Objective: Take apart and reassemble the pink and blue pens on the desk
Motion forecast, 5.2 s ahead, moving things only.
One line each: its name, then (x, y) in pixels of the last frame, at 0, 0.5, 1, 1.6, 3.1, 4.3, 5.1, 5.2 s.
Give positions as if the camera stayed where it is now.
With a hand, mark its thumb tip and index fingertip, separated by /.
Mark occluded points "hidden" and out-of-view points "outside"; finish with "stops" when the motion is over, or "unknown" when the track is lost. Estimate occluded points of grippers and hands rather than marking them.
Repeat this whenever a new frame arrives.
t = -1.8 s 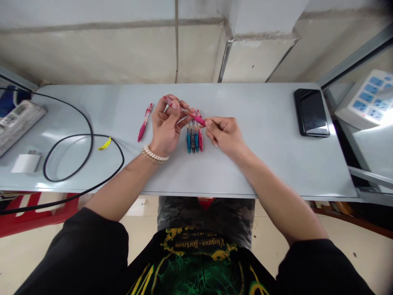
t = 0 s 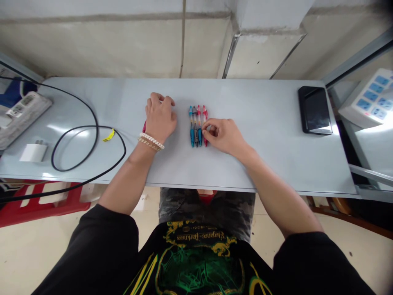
pink pen: (206, 125) (197, 108) (195, 109) (195, 107) (204, 106) (199, 107) stops
left hand: (179, 115)/(178, 108) (199, 103)/(196, 97) (197, 101)/(192, 107) (192, 95)/(189, 102) (181, 89)/(182, 98) (194, 98)/(192, 106) (190, 99)/(192, 104) (191, 99)/(192, 104)
right hand: (205, 133)/(204, 135) (206, 118)/(208, 118) (213, 111)/(205, 116) (209, 114)/(208, 113) (216, 112)/(209, 110) (216, 115)/(217, 101) (214, 115)/(214, 111) (215, 114)/(213, 113)

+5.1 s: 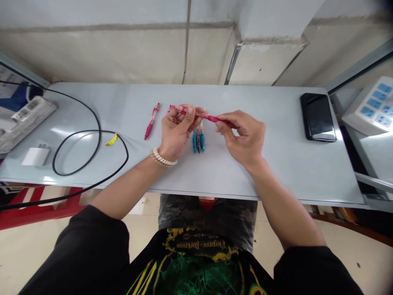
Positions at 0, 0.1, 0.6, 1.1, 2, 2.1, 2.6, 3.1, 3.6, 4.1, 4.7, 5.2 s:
pink pen: (200, 115) (200, 115) (199, 115) (194, 115) (175, 115) (175, 114) (173, 113) (169, 111) stops
blue pen with pink top: (202, 135) (202, 135) (202, 135) (202, 135) (202, 130) (202, 129) (202, 115) (200, 116) (202, 115) (204, 117) (211, 116) (206, 119)
left hand: (193, 106)/(194, 111) (193, 106)/(195, 111) (192, 106)/(194, 111) (197, 105)/(191, 112) (183, 116)/(176, 101) (181, 123)/(178, 109) (189, 108)/(182, 100) (196, 105)/(192, 111) (191, 101)/(190, 109) (193, 104)/(193, 110) (179, 96)/(185, 103) (190, 105)/(195, 110)
right hand: (217, 123)/(216, 119) (218, 121)/(215, 120) (215, 124)/(211, 122) (213, 121)/(210, 138) (202, 143)/(200, 144) (202, 145)/(201, 146) (209, 130)/(212, 125) (212, 120)/(208, 122) (214, 120)/(214, 117) (211, 121)/(207, 117) (220, 119)/(211, 119) (219, 123)/(213, 122)

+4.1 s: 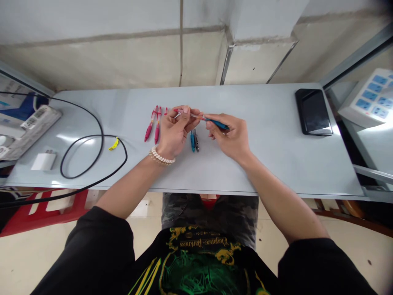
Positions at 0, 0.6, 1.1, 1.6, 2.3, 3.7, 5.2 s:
blue pen with pink top: (200, 117) (206, 116) (201, 119) (202, 118) (201, 118) (169, 115) hidden
black pen: (196, 138) (196, 138) (196, 138) (196, 138) (196, 138) (192, 130) (196, 113)
left hand: (189, 105)/(189, 110) (176, 98)/(182, 105) (186, 106)/(191, 110) (187, 107)/(191, 111) (189, 106)/(191, 111) (180, 127)/(182, 111) (193, 107)/(187, 110)
right hand: (206, 121)/(203, 117) (214, 118)/(206, 118) (214, 122)/(209, 121) (212, 123)/(212, 110) (209, 123)/(209, 118) (198, 144)/(196, 145) (209, 118)/(208, 117)

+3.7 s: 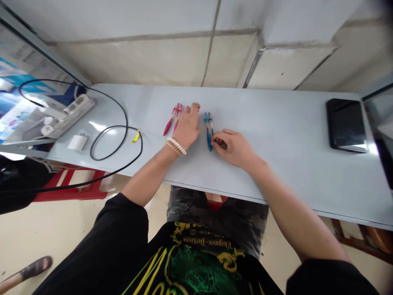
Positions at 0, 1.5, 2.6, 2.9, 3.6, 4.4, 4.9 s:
blue pen with pink top: (189, 113) hidden hidden hidden (183, 135) (183, 135) hidden
black pen: (212, 129) (222, 112) (237, 112) (232, 117) (230, 117) (223, 115) (205, 123)
left hand: (199, 125)/(203, 110) (218, 107)/(210, 109) (198, 99)/(201, 103) (200, 103)/(206, 105) (218, 110)/(215, 112) (217, 109)/(215, 111) (198, 90)/(200, 107)
right hand: (214, 144)/(212, 144) (233, 119)/(230, 119) (242, 116)/(231, 115) (238, 121)/(228, 118) (234, 122)/(236, 115) (237, 120)/(234, 119) (230, 121)/(228, 124)

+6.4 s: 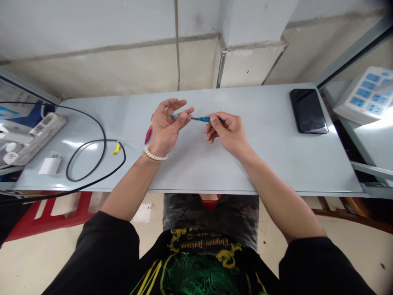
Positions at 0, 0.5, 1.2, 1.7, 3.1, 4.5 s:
blue pen: (193, 118) (191, 118) (192, 117) (198, 116) (196, 118) (171, 126)
left hand: (190, 111)/(179, 102) (183, 107)/(181, 113) (184, 106)/(181, 112) (174, 103)/(176, 109) (185, 109)/(187, 112) (154, 91)/(174, 106)
right hand: (210, 113)/(206, 122) (208, 124)/(198, 125) (204, 120)/(204, 121) (207, 119)/(201, 120) (207, 124)/(208, 117) (207, 117)/(207, 123)

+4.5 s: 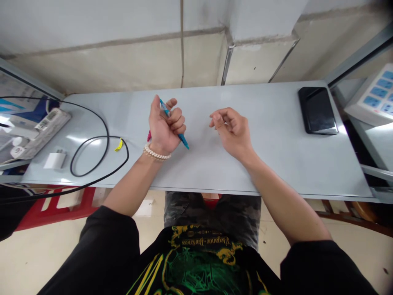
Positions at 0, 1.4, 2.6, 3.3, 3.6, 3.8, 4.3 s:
black pen: hidden hidden (214, 126) (215, 135) (212, 141) (210, 141) (208, 144)
blue pen: (174, 124) (189, 126) (209, 130) (194, 145) (204, 143) stops
left hand: (157, 86)/(177, 102) (186, 135)/(180, 121) (219, 132)/(211, 135) (214, 176)/(201, 140) (214, 176)/(205, 142) (211, 169)/(204, 137) (211, 170)/(205, 138)
right hand: (212, 114)/(211, 121) (196, 152)/(191, 139) (203, 155)/(212, 131) (212, 173)/(205, 144) (217, 172)/(205, 152) (218, 167)/(206, 153) (212, 169)/(200, 154)

